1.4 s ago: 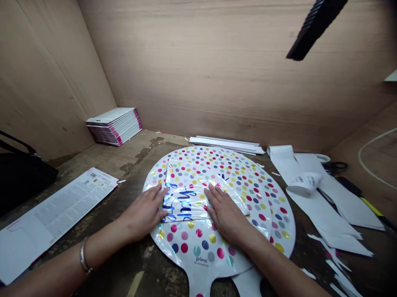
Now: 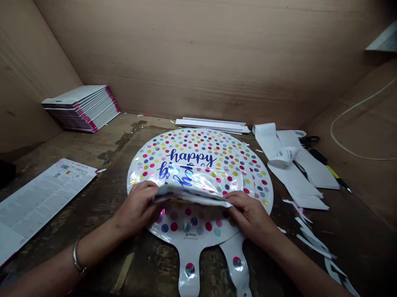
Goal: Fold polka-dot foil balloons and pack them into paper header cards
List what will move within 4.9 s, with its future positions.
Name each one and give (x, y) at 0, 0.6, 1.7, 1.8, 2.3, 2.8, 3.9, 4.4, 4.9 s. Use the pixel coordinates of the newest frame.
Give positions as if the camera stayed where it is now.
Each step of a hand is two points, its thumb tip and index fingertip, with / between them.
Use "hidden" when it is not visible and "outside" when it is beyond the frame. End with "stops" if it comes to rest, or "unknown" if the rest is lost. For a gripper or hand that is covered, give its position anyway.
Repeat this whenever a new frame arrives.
polka-dot birthday foil balloon: (191, 186) (194, 185) (200, 187) (205, 188) (200, 201) (197, 187) (201, 177) (202, 193) (219, 187)
white printed paper header card: (37, 200) (37, 200) (37, 200) (37, 200) (37, 200) (37, 200) (37, 200) (37, 200) (6, 214)
left hand: (161, 199)/(166, 201) (167, 189)/(172, 181) (196, 194)/(197, 174) (196, 195)/(197, 174) (185, 204)/(193, 201) (180, 203)/(184, 205) (197, 192)/(200, 188) (188, 195)/(194, 190) (57, 215)/(44, 200)
right hand: (229, 205)/(220, 207) (227, 186)/(229, 195) (212, 176)/(212, 163) (204, 173)/(204, 165) (217, 194)/(212, 180) (214, 207)/(205, 207) (217, 196)/(206, 179) (212, 198)/(197, 186) unknown

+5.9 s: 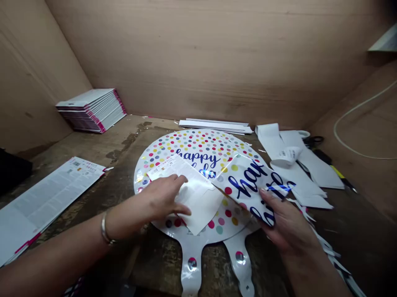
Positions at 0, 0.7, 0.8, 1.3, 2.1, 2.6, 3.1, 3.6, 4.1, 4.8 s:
polka-dot birthday foil balloon: (251, 188) (221, 184) (216, 185) (208, 186) (225, 196) hidden hidden hidden hidden hidden
white printed paper header card: (187, 191) (189, 190) (187, 190) (187, 193) (197, 194) (201, 204) (191, 200) (192, 194) stops
left hand: (186, 210)/(187, 181) (190, 221)/(199, 180) (191, 219)/(198, 180) (185, 225)/(200, 178) (192, 222)/(203, 174) (190, 234)/(211, 194) (183, 234)/(191, 207) (181, 212)/(188, 199) stops
right hand: (254, 187)/(256, 175) (228, 182)/(224, 174) (223, 183)/(221, 174) (218, 185)/(215, 179) (236, 190)/(237, 188) (226, 195)/(220, 193) (207, 213)/(204, 214) (195, 208)/(189, 206) (193, 212)/(190, 216) (195, 213)/(191, 217)

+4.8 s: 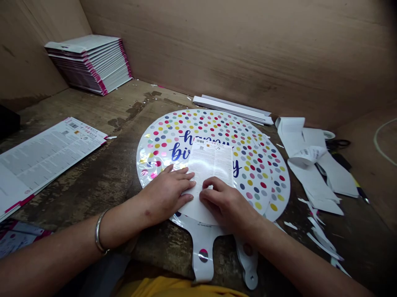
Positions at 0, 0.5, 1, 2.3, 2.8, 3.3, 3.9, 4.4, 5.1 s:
white printed paper header card: (208, 180) (209, 178) (209, 181) (211, 179) (212, 181) (217, 184) (214, 176) (212, 171) (216, 164)
left hand: (192, 196)/(198, 186) (192, 197)/(198, 186) (191, 196)/(197, 186) (192, 197)/(199, 185) (192, 197)/(198, 185) (198, 202)/(205, 187) (204, 210)/(208, 208) (199, 194)/(200, 182) (202, 192)/(201, 163)
right hand: (206, 200)/(201, 203) (198, 191)/(195, 195) (296, 232)/(302, 247) (212, 193)/(206, 194) (218, 198)/(218, 202) unknown

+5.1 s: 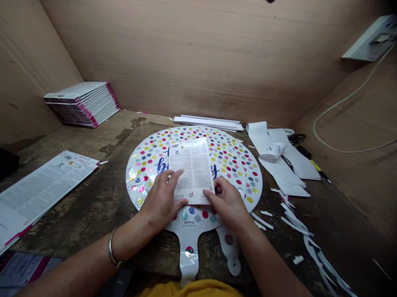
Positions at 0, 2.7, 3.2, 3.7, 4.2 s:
left hand: (183, 197)/(180, 172) (144, 171)/(153, 156) (167, 215)/(168, 220) (185, 196)/(190, 205) (185, 174)/(179, 190)
right hand: (207, 187)/(214, 189) (193, 188)/(187, 193) (220, 220)/(208, 208) (220, 213)/(213, 194) (214, 215)/(206, 205)

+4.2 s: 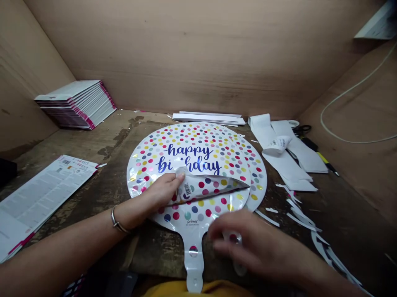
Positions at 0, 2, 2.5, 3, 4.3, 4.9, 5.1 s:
polka-dot birthday foil balloon: (189, 167) hidden (195, 141) (196, 173) (191, 159) (192, 162) (192, 162)
left hand: (186, 174)/(180, 190) (226, 148)/(228, 139) unknown

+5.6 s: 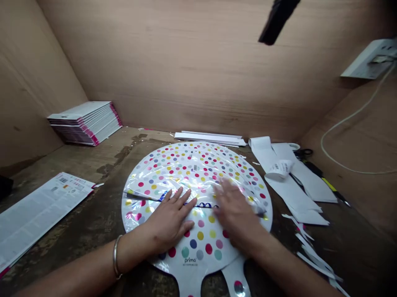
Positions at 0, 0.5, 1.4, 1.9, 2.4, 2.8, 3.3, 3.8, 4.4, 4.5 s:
polka-dot birthday foil balloon: (194, 186) (191, 185) (202, 190) (188, 223) (189, 211) (187, 178) (183, 191) (187, 191) (179, 188) (179, 189)
left hand: (192, 223)/(198, 200) (187, 225)/(195, 202) (191, 211)/(198, 204) (164, 233)/(174, 221) (155, 203)/(161, 202) (152, 192)/(151, 178) (144, 206)/(153, 198) (186, 199)/(185, 181) (155, 178)/(148, 166) (157, 176)/(147, 165)
right hand: (215, 210)/(213, 191) (239, 217)/(230, 198) (228, 236)/(218, 236) (230, 236)/(218, 206) (228, 207)/(220, 209) (222, 193)/(225, 202) (220, 192)/(224, 200) (222, 189)/(225, 192) (194, 210)/(189, 192) (194, 209)/(189, 191)

